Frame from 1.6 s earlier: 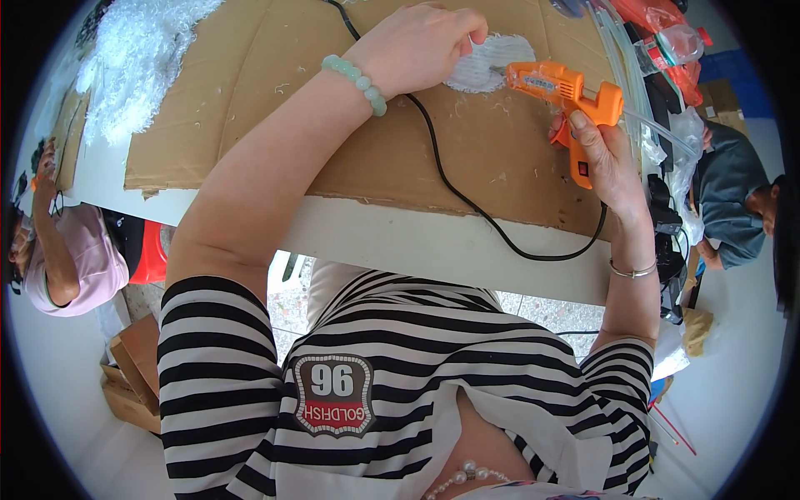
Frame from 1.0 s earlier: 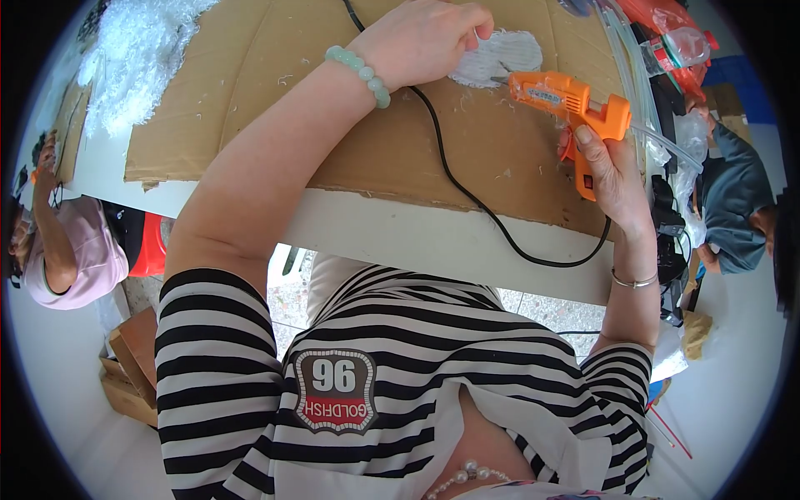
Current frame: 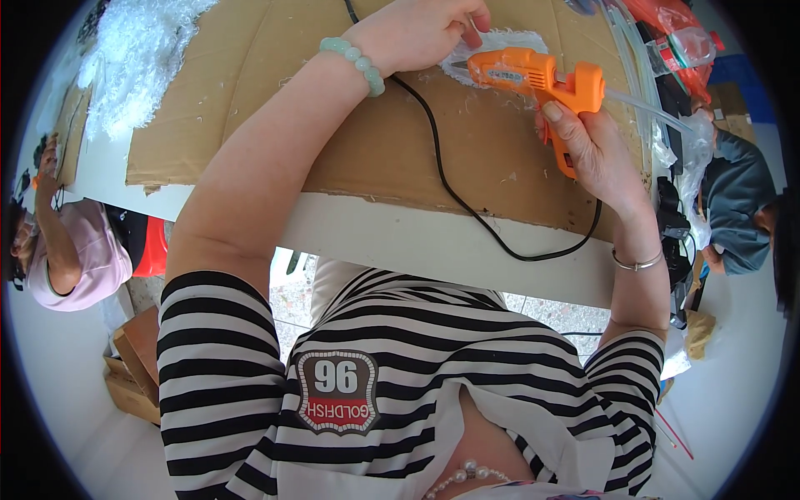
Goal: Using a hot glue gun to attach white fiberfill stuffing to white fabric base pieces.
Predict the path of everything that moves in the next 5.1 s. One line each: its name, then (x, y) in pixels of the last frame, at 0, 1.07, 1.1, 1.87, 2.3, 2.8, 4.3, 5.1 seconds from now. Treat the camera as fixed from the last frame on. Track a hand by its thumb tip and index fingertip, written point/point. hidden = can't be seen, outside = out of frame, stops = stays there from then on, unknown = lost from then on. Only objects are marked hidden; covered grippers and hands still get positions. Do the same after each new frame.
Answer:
orange hot glue gun: (552, 85) (590, 103) (590, 102) (618, 94) (634, 91) (593, 57) (576, 55) (571, 55)
left hand: (452, 22)/(473, 19) (464, 27)/(474, 23) (464, 27)/(474, 24) (454, 33)/(475, 29) (439, 27)/(455, 12) (429, 67)/(438, 64) (439, 18)/(439, 6) (445, 26)/(452, 17)
right hand: (545, 107)/(542, 113) (585, 124)/(575, 127) (583, 123)/(574, 127) (634, 111)/(598, 115) (641, 112)/(607, 107) (593, 32)/(575, 27) (567, 32)/(550, 31) (561, 34)/(545, 30)

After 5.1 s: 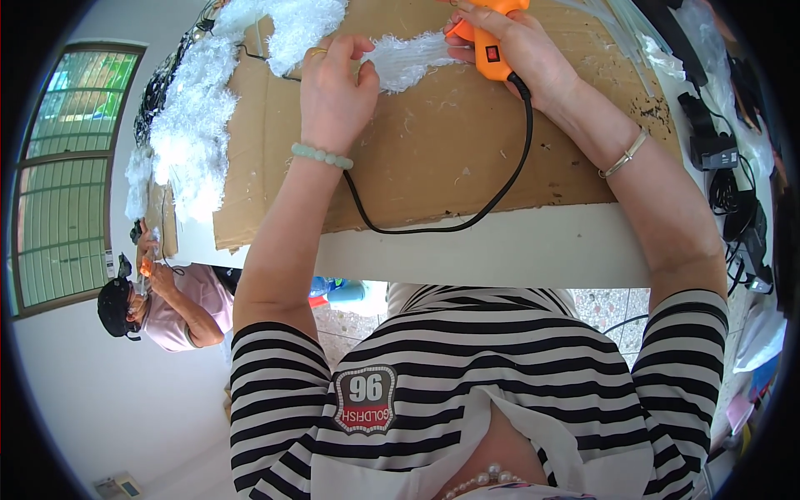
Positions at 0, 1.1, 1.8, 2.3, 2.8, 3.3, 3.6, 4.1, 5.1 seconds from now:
orange hot glue gun: (492, 18) (497, 13) (488, 4) (491, 3) (496, 2) outside hidden (559, 26) (546, 27)
white fuzzy fabric piece: (410, 59) (412, 58) (410, 58) (413, 58) (423, 57) (429, 53) (440, 52) stops
left hand: (375, 66)/(373, 56) (321, 56)/(342, 38) (347, 59)/(372, 44) (354, 60)/(378, 31) (378, 57)/(402, 48) (378, 51)/(399, 45) (385, 49)/(402, 45) (394, 44)/(413, 22) (409, 47)/(424, 32)

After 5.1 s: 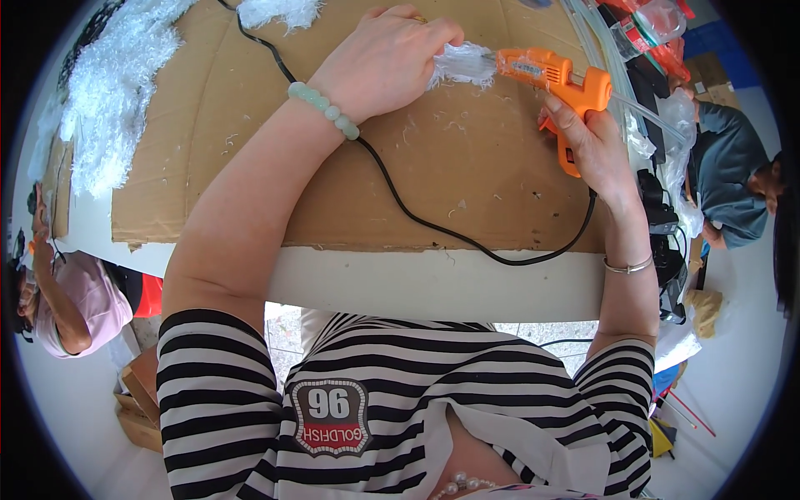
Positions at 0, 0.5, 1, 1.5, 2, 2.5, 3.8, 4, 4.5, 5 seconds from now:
orange hot glue gun: (565, 85) (569, 87) (572, 94) (565, 98) (548, 97) (538, 96) (561, 102) (571, 102) (585, 93) (608, 93)
right hand: (546, 101)/(547, 120) (552, 103)/(550, 119) (556, 113)/(555, 127) (547, 119)/(548, 130) (529, 119)/(530, 125) (521, 117)/(526, 131) (543, 126)/(544, 123) (553, 125)/(551, 128) (573, 108)/(561, 119) (590, 97)/(573, 94)

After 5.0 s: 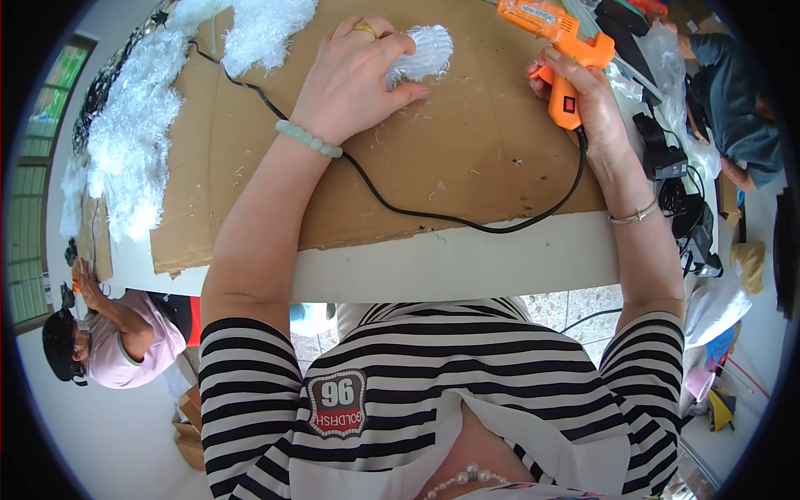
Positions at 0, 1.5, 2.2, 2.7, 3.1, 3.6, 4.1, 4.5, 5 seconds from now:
orange hot glue gun: (569, 43) (565, 46) (568, 47) (601, 54) (593, 48) (537, 25) (470, 5) (459, 8) (460, 3)
white fuzzy fabric piece: (420, 55) (400, 66) (400, 66) (437, 53) (447, 51) (429, 55) (426, 58) (422, 63) (422, 64)
left hand: (418, 89)/(409, 53) (386, 36)/(387, 11) (399, 28)/(396, 23) (443, 60)/(424, 42) (436, 53)/(431, 48) (420, 58)/(411, 55) (421, 64)/(411, 60) (419, 68)/(405, 52) (404, 58)/(403, 49)
right hand: (550, 52)/(537, 55) (544, 52)/(528, 54) (550, 50)/(531, 51) (583, 39)/(566, 39) (575, 38)/(558, 40) (518, 28)/(500, 36) (441, 25)/(439, 38) (437, 31)/(435, 38) (434, 28)/(437, 37)

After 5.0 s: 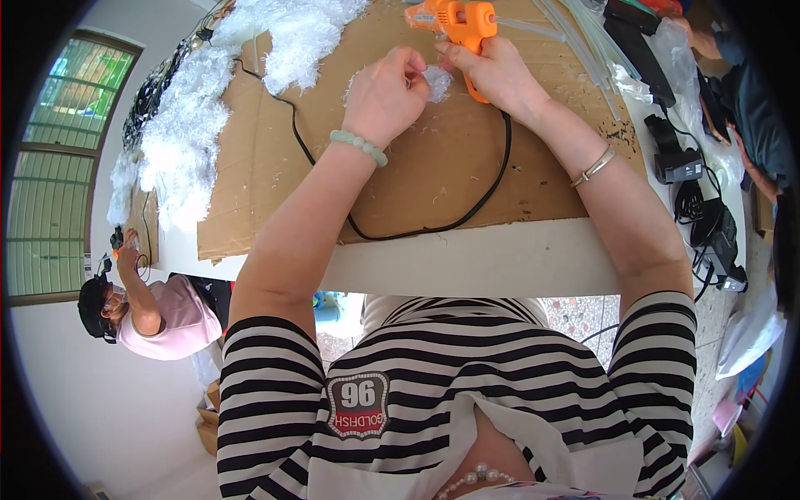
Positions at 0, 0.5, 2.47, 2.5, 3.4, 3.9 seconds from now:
orange hot glue gun: (462, 22) (472, 23) (479, 33) (478, 33) (466, 35) (458, 27)
white fuzzy fabric piece: (434, 82) (430, 84) (419, 85) (420, 84) (415, 83) (408, 92)
left hand: (418, 77)/(417, 69) (404, 70)/(411, 66) (417, 93)/(412, 83) (417, 94)/(413, 83) (394, 78)/(399, 69) (385, 61)/(397, 63)
right hand: (440, 48)/(448, 56) (449, 54)/(452, 51) (451, 37)/(445, 42) (449, 39)/(443, 44) (443, 39)/(432, 46) (427, 23)/(421, 31)

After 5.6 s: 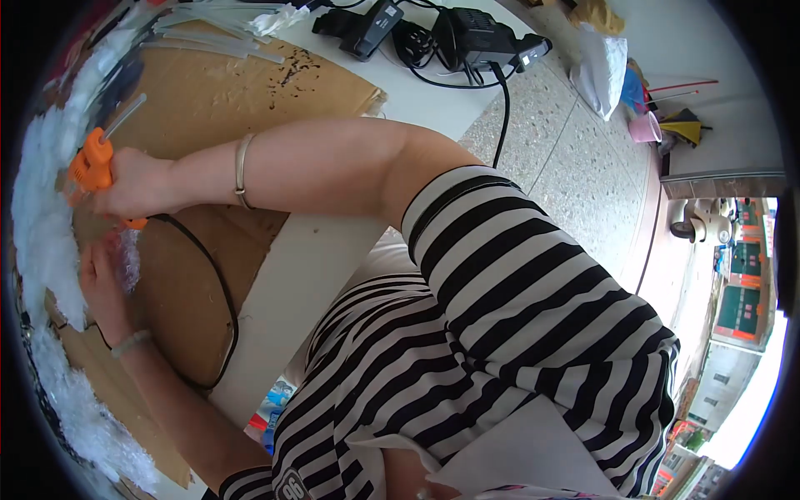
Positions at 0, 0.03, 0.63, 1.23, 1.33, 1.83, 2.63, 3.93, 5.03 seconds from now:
orange hot glue gun: (92, 167) (94, 160) (99, 121) (130, 83) (121, 106) (132, 158) (123, 184) stops
white fuzzy fabric piece: (128, 257) (127, 254) (105, 215) (112, 226) (110, 233) (110, 224) (119, 226) (88, 239) (92, 250)
left hand: (100, 237)/(110, 231) (99, 238)/(109, 233) (112, 234)/(94, 221) (107, 232)/(87, 237) (108, 235)/(89, 240) (102, 238)/(66, 227) (89, 260)/(73, 253) (77, 246)/(77, 245) (76, 253)/(75, 248)
right hand: (99, 205)/(88, 197) (97, 204)/(87, 194) (102, 160)/(106, 150) (136, 114)/(141, 98) (136, 121)/(142, 98) (153, 147)/(141, 121) (105, 234)/(103, 204) (52, 223)/(57, 219) (54, 234)/(55, 226)

